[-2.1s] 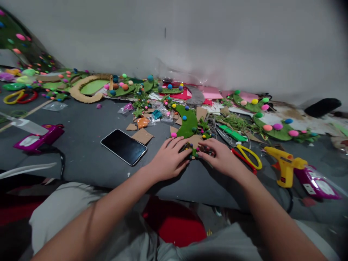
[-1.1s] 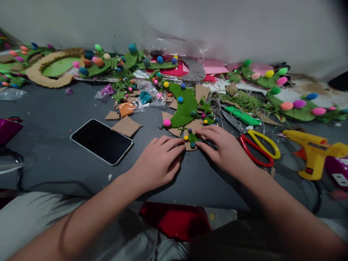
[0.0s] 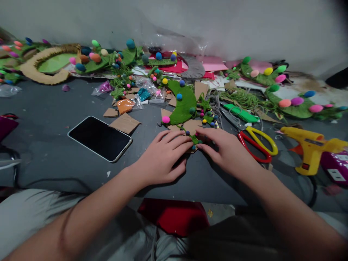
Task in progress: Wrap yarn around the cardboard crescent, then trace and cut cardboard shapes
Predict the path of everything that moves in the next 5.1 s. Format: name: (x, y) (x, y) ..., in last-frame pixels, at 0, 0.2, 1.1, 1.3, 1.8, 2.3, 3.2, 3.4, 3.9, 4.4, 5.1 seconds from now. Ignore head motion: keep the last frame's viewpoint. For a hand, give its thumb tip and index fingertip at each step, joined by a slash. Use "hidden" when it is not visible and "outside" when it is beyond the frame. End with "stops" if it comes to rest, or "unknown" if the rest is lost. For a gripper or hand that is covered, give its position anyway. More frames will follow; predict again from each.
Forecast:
yellow pencil with purple markings: hidden (221, 136) (244, 149) (260, 133) (262, 127) (265, 121) (254, 124) (253, 125) (251, 122) (251, 120) (247, 116)
left hand: (185, 160)/(194, 146) (187, 160)/(194, 146) (188, 153)/(194, 147) stops
right hand: (200, 145)/(193, 133) (221, 137)/(217, 133) (246, 150)/(234, 147) (245, 138)/(245, 134) unknown

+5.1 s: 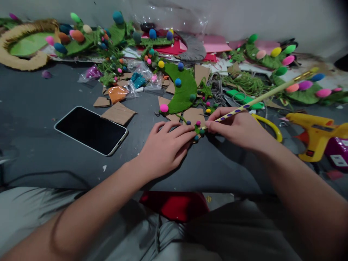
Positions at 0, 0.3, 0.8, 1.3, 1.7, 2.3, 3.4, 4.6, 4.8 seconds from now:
yellow pencil with purple markings: (258, 100) (259, 100) (261, 104) (263, 104) (261, 103) (260, 102) (260, 102) (270, 123) (270, 123)
right hand: (203, 124)/(207, 127) (203, 124)/(208, 127) (202, 125)/(209, 128) (204, 122)/(209, 125) (203, 121)/(209, 124) (202, 122)/(208, 124) (202, 125)/(208, 126) (206, 134)/(210, 137) (207, 133)/(211, 136)

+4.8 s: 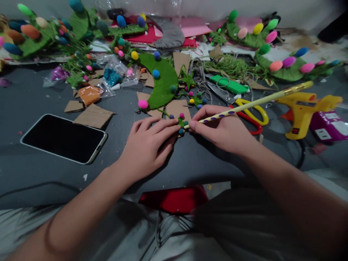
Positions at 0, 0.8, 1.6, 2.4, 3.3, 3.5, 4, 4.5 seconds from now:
yellow pencil with purple markings: (249, 106) (246, 105) (244, 98) (256, 121) (243, 158) stops
right hand: (189, 125)/(194, 128) (188, 128)/(192, 129) (191, 126)/(196, 128) (191, 127)/(195, 130) (191, 133)/(193, 136) (191, 133)/(194, 136) (191, 133)/(194, 136) (190, 135)/(193, 139)

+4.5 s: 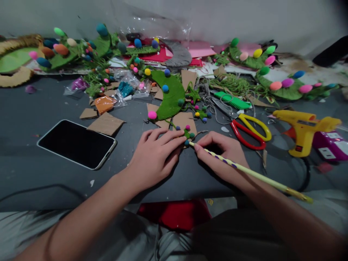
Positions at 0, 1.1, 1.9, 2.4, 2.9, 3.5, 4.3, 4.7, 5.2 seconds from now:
yellow pencil with purple markings: (247, 171) (254, 147) (254, 157) (253, 116) (206, 85) (213, 88) (215, 88) (213, 89) (217, 89)
right hand: (196, 146)/(199, 150) (197, 144)/(201, 149) (197, 141)/(200, 145) (200, 118)/(202, 117) (176, 113)/(188, 116) (175, 116)/(186, 120) (178, 118)/(188, 122) stops

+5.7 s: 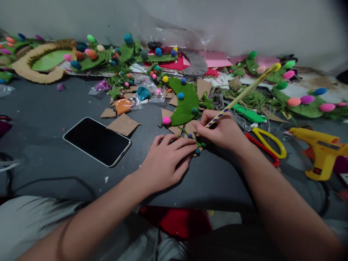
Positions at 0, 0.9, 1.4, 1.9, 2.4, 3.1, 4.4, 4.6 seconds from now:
yellow pencil with purple markings: (237, 99) (235, 100) (223, 97) (222, 99) (277, 115) (234, 177) (249, 129) (248, 132)
right hand: (195, 127)/(203, 131) (194, 128)/(202, 133) (187, 126)/(200, 133) (189, 125)/(201, 132) (202, 108)/(199, 117) (209, 155)/(202, 149) (194, 135)/(205, 140) (193, 136)/(203, 141)

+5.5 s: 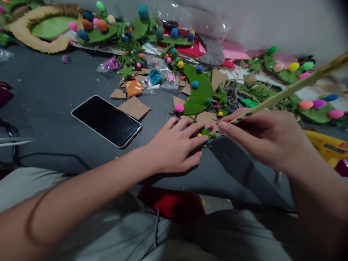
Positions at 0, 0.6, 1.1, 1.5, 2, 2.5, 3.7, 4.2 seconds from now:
yellow pencil with purple markings: (283, 95) (261, 125) (260, 111) (261, 116) (263, 99) (257, 91) (263, 103) (261, 103)
right hand: (220, 127)/(216, 127) (209, 135)/(204, 130) (209, 133)/(203, 131) (209, 133)/(204, 131) (210, 128)/(206, 128) (210, 122)/(211, 130) (209, 129)/(206, 130) (208, 130)/(206, 129)

